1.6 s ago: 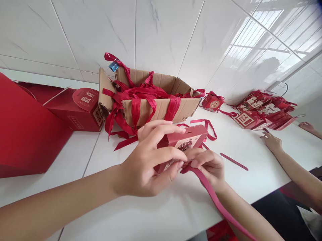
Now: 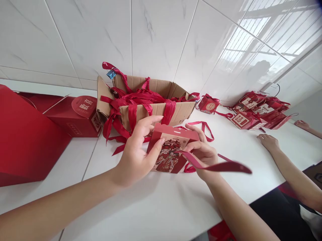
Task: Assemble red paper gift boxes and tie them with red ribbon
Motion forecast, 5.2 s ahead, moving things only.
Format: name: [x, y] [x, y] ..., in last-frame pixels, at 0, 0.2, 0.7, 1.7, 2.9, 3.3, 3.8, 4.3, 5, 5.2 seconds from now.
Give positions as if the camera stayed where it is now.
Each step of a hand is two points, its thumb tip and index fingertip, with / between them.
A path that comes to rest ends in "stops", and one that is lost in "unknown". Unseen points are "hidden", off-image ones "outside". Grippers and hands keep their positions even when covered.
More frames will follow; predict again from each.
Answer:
red gift box with illustrated front: [171, 150] [171, 157] [171, 162] [169, 151] [172, 147] [175, 147] [178, 147] [179, 146] [178, 149] [178, 149]
dark red handle strap: [216, 167] [198, 192] [189, 194] [181, 160] [178, 165] [177, 165] [180, 169] [176, 166] [179, 175] [185, 184]
left hand: [164, 140]/[161, 118] [168, 145]/[171, 137] [172, 152]/[177, 150] [167, 159]/[182, 159] [176, 160]/[185, 158] [174, 160]/[183, 159] [174, 160]/[183, 162] [177, 160]/[180, 157] [175, 172]/[180, 169] [171, 178]/[186, 177]
right hand: [184, 152]/[185, 153] [185, 153]/[184, 155] [187, 155]/[185, 156] [181, 167]/[183, 171] [180, 168]/[181, 172] [183, 169]/[184, 172] [185, 167]/[187, 173] [186, 167]/[186, 172] [186, 169]/[186, 173] [187, 170]/[188, 171]

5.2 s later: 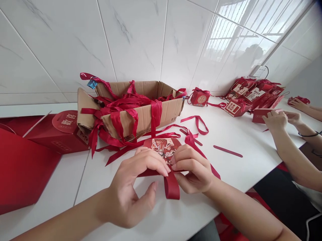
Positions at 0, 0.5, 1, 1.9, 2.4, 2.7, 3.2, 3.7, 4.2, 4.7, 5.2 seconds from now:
red gift box with illustrated front: [163, 152] [163, 155] [163, 154] [162, 153] [163, 153] [163, 154] [163, 153] [163, 155] [160, 152] [157, 150] [156, 149]
dark red handle strap: [172, 187] [166, 193] [166, 194] [166, 196] [164, 197] [164, 197] [165, 190] [166, 191] [162, 192] [165, 202] [164, 204]
left hand: [158, 183]/[170, 181] [164, 181]/[170, 185] [162, 180]/[171, 186] [161, 177]/[168, 186] [160, 177]/[166, 188] [162, 177]/[167, 187] [160, 180]/[170, 169] [160, 181]/[163, 168] [158, 174]/[163, 179] [157, 181]/[159, 195] [158, 181]/[159, 199]
right hand: [175, 171]/[174, 173] [175, 179]/[171, 172] [173, 180]/[170, 171] [170, 181]/[170, 173] [169, 176]/[171, 173] [171, 176]/[173, 175] [172, 175]/[173, 175] [172, 175]/[174, 177] [170, 173]/[173, 171] [167, 174]/[160, 169] [169, 173]/[162, 171]

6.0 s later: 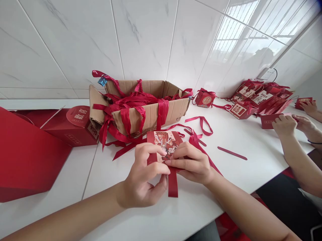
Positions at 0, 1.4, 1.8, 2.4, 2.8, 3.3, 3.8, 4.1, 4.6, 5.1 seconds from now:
red gift box with illustrated front: [166, 147] hidden [223, 112] [228, 108] stops
dark red handle strap: [173, 184] hidden [232, 96] stops
open cardboard carton: [140, 109] [140, 109] [140, 109] [154, 107] [160, 107] [160, 105] [160, 106] [159, 104] [160, 104] [161, 104]
bunch of red satin ribbons: [135, 100] [135, 100] [135, 100] [135, 100] [147, 111] [143, 114] [166, 104] [155, 111] [152, 110] [145, 113]
white folded wedding card: hidden hidden hidden hidden hidden hidden [155, 115] [155, 115] [155, 115] [158, 103]
left hand: [162, 169]/[169, 172] [163, 166]/[169, 157] [156, 165]/[163, 157] [126, 129]/[124, 122] [122, 158]/[131, 152] [119, 159]/[130, 151] stops

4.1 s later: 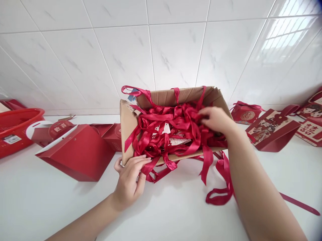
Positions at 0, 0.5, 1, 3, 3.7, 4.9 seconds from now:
open cardboard carton: [176, 127] [176, 126] [177, 128] [171, 128] [169, 131] [172, 121]
bunch of red satin ribbons: [179, 127] [175, 127] [167, 130] hidden [178, 121] [178, 121]
white folded wedding card: [172, 135] [172, 135] [175, 125] hidden [188, 184] [188, 184]
gold handle strap: [212, 124] [212, 124] hidden hidden [184, 153] [271, 147]
left hand: [141, 169]/[150, 163] [141, 169]/[151, 163] [141, 170]/[150, 163] [141, 157]/[146, 146] [148, 163]/[146, 146] [173, 158]/[167, 143]
right hand: [205, 120]/[199, 120] [185, 151]/[168, 125] [193, 119]/[186, 118] unknown

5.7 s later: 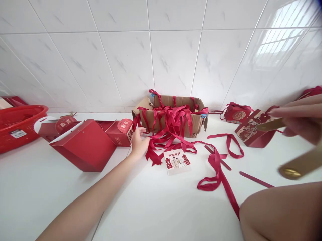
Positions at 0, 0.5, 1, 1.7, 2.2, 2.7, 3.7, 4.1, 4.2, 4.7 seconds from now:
white folded wedding card: [177, 161] [178, 158] [151, 175] [162, 169] [199, 158] [215, 115] [174, 119] hidden hidden [148, 159]
gold handle strap: [214, 137] [205, 138] [188, 137] [203, 150] [233, 145] [242, 120] [198, 125] [209, 172] [212, 180] [211, 143]
plain red gift box: [85, 146] [85, 146] [85, 146] [85, 146] [89, 147] [158, 160] [168, 168] [163, 177] [162, 178] [163, 171]
left hand: [146, 138]/[148, 130] [174, 164]/[175, 152] [146, 154]/[149, 154] [72, 148]/[56, 147] [78, 146]/[68, 141] [140, 147]/[146, 139] [157, 153]/[158, 146] [157, 155]/[156, 147] [156, 156]/[155, 144] [153, 154]/[153, 147]

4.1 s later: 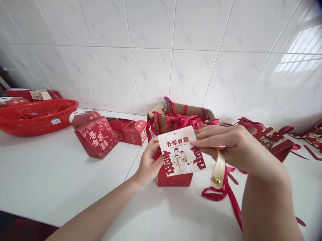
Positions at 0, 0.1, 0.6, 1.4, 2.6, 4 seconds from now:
white folded wedding card: [181, 152] [180, 158] [177, 147] [177, 150] [176, 156] [176, 163]
gold handle strap: [219, 169] [221, 177] [221, 149] [205, 157] [204, 156] [192, 158]
left hand: [170, 153]/[170, 146] [170, 154]/[169, 144] [167, 152]/[167, 146] [167, 153]/[165, 148] [166, 155]/[165, 139] [170, 156]/[173, 151]
right hand: [203, 147]/[189, 148] [202, 153]/[189, 158] [210, 142]/[199, 141] [198, 154]/[203, 158] [198, 153]/[196, 158] [183, 152]/[184, 161]

